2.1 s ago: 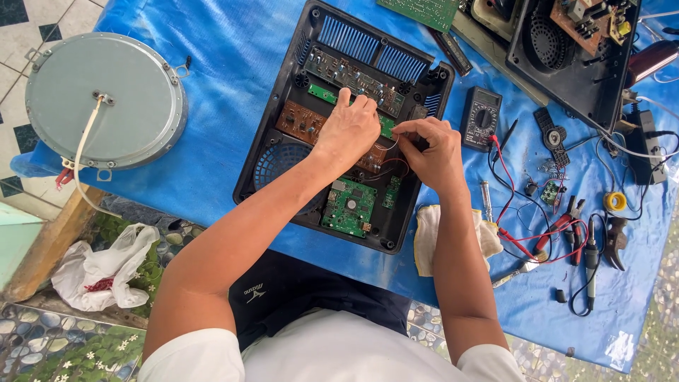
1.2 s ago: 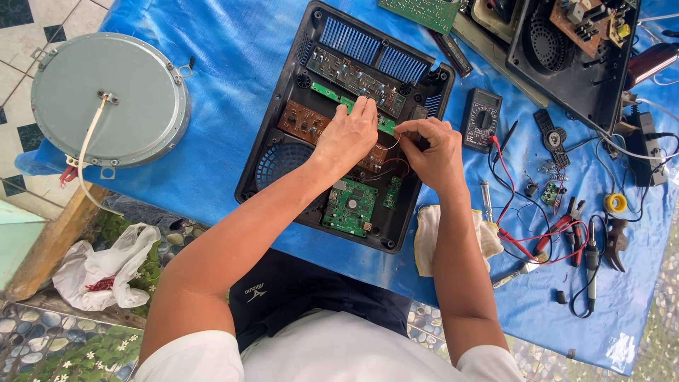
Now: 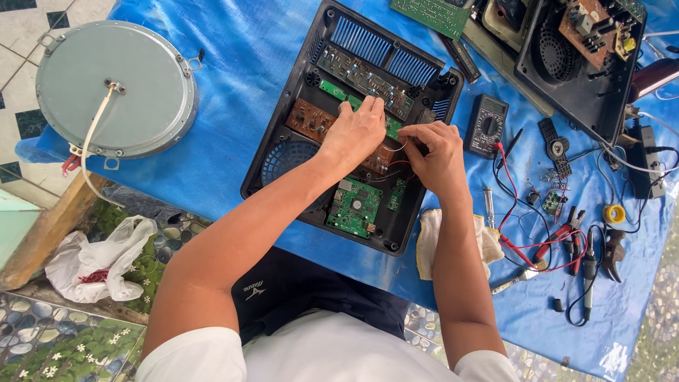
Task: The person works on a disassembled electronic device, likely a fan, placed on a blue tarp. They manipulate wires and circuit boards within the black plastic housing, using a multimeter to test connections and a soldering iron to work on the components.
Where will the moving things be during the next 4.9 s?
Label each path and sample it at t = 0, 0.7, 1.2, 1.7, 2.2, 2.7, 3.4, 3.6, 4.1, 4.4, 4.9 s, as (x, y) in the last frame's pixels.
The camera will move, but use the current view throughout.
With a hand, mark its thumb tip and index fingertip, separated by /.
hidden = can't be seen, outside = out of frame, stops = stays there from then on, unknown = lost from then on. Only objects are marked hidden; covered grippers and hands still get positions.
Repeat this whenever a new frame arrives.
small metal screw: hidden hidden hidden hidden hidden hidden hidden hidden (572, 192) (525, 204) (507, 216)
left hand: (363, 124)/(371, 118) (365, 125)/(377, 112) (363, 126)/(371, 119) (347, 134)/(367, 123) (308, 152)/(326, 141) (261, 161)/(281, 147) (264, 164)/(280, 149) (261, 164)/(278, 149) (212, 201)/(211, 196) (294, 238)/(310, 229) (332, 255)/(347, 246)
right hand: (402, 137)/(397, 133) (399, 140)/(396, 138) (413, 151)/(395, 143) (421, 142)/(398, 129) (406, 140)/(399, 129) (403, 142)/(401, 134) (416, 148)/(414, 142) (427, 151)/(424, 141) (565, 198)/(568, 189) (524, 211)/(528, 201) (502, 216)/(507, 203)

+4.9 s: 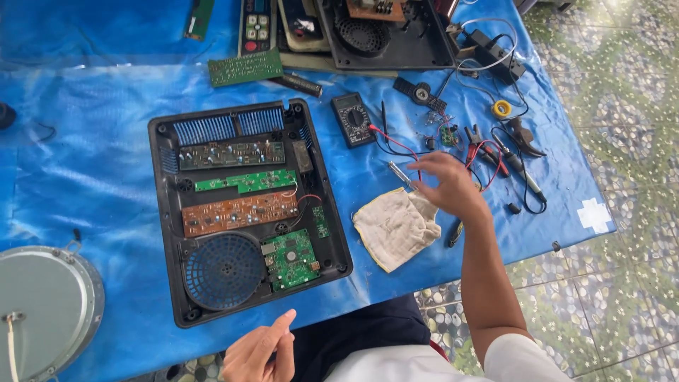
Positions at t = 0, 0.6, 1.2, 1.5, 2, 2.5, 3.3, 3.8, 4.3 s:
small metal screw: (409, 184) (387, 222) (341, 280) (336, 283) (306, 281) (290, 287) (316, 284) (311, 277) (307, 265)
left hand: (286, 327)/(290, 311) (323, 296)/(305, 264) (339, 293)/(338, 271) (333, 295)/(329, 277) (310, 288)/(312, 286) (291, 294)/(296, 287) (313, 288)/(322, 282) (313, 297)/(315, 283) (294, 274)/(293, 242)
right hand: (413, 182)/(408, 170) (390, 226)/(384, 223) (350, 288)/(341, 280) (344, 291)/(336, 283) (347, 279)/(342, 274) (349, 284)/(338, 264) (319, 278)/(310, 274) (323, 267)/(324, 282) (311, 265)/(316, 274)

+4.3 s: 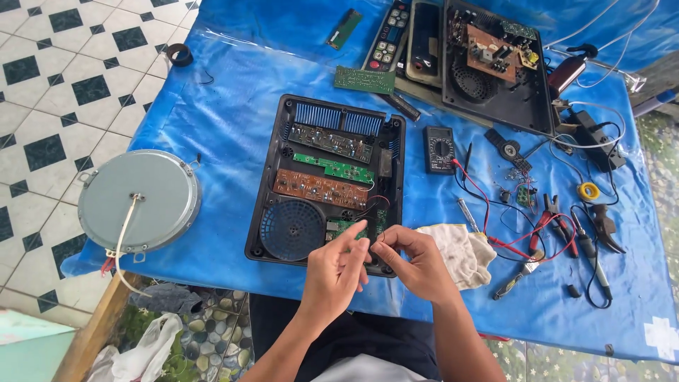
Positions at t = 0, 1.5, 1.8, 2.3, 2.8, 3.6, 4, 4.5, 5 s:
small metal screw: (372, 245) (364, 246) (364, 247) (393, 210) (379, 143) (373, 149) stops
left hand: (365, 244)/(368, 222) (358, 254)/(369, 240) (356, 258)/(366, 243) (255, 243)/(255, 227) (254, 234)/(258, 222) (233, 222)/(236, 213) (249, 221)/(250, 216) (250, 223)/(253, 223) (249, 224)/(255, 225)
right hand: (376, 245)/(377, 256) (367, 256)/(360, 249) (362, 261)/(355, 254) (395, 213)/(392, 210) (382, 147)/(380, 146) (375, 153)/(374, 152) stops

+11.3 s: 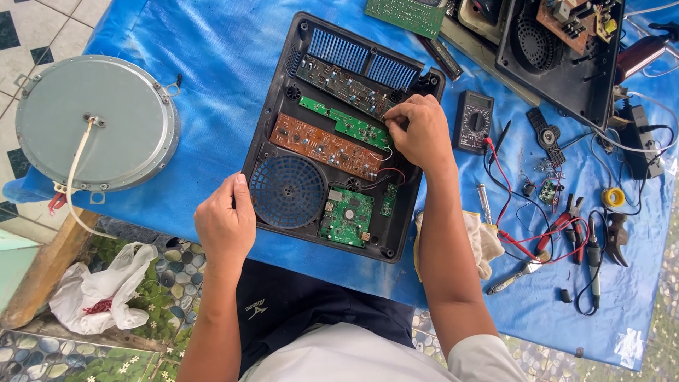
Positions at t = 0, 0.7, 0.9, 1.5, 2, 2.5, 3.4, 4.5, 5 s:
left hand: (236, 178)/(248, 178) (237, 179)/(247, 177) (240, 175)/(231, 159) (364, 133)/(367, 134) (367, 132)/(372, 129) (372, 128)/(378, 121) (353, 118)/(359, 110) (355, 110)/(356, 114) (356, 111)/(357, 114)

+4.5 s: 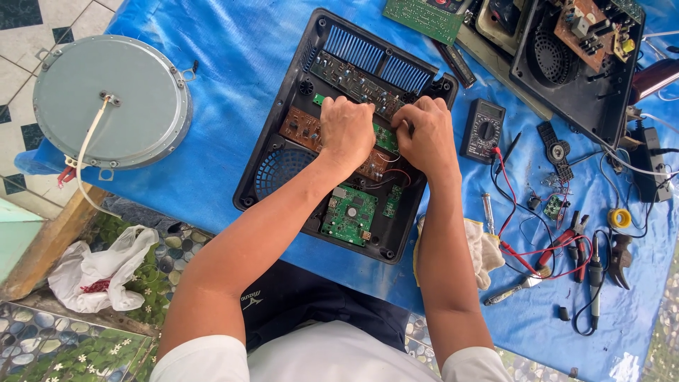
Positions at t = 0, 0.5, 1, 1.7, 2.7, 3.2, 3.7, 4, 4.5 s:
left hand: (367, 110)/(367, 115) (367, 111)/(368, 114) (368, 108)/(365, 120) (368, 109)/(364, 119) (370, 108)/(363, 120) (369, 108)/(363, 120) (376, 112)/(380, 108) (383, 116)/(382, 118) (382, 115)/(381, 119)
right hand: (402, 125)/(395, 127) (389, 122)/(398, 119) (397, 119)/(396, 117) (392, 119)/(397, 119) (397, 120)/(396, 121) (422, 127)/(419, 123) (400, 130)/(405, 130) (402, 127)/(407, 126) (402, 122)/(406, 128)

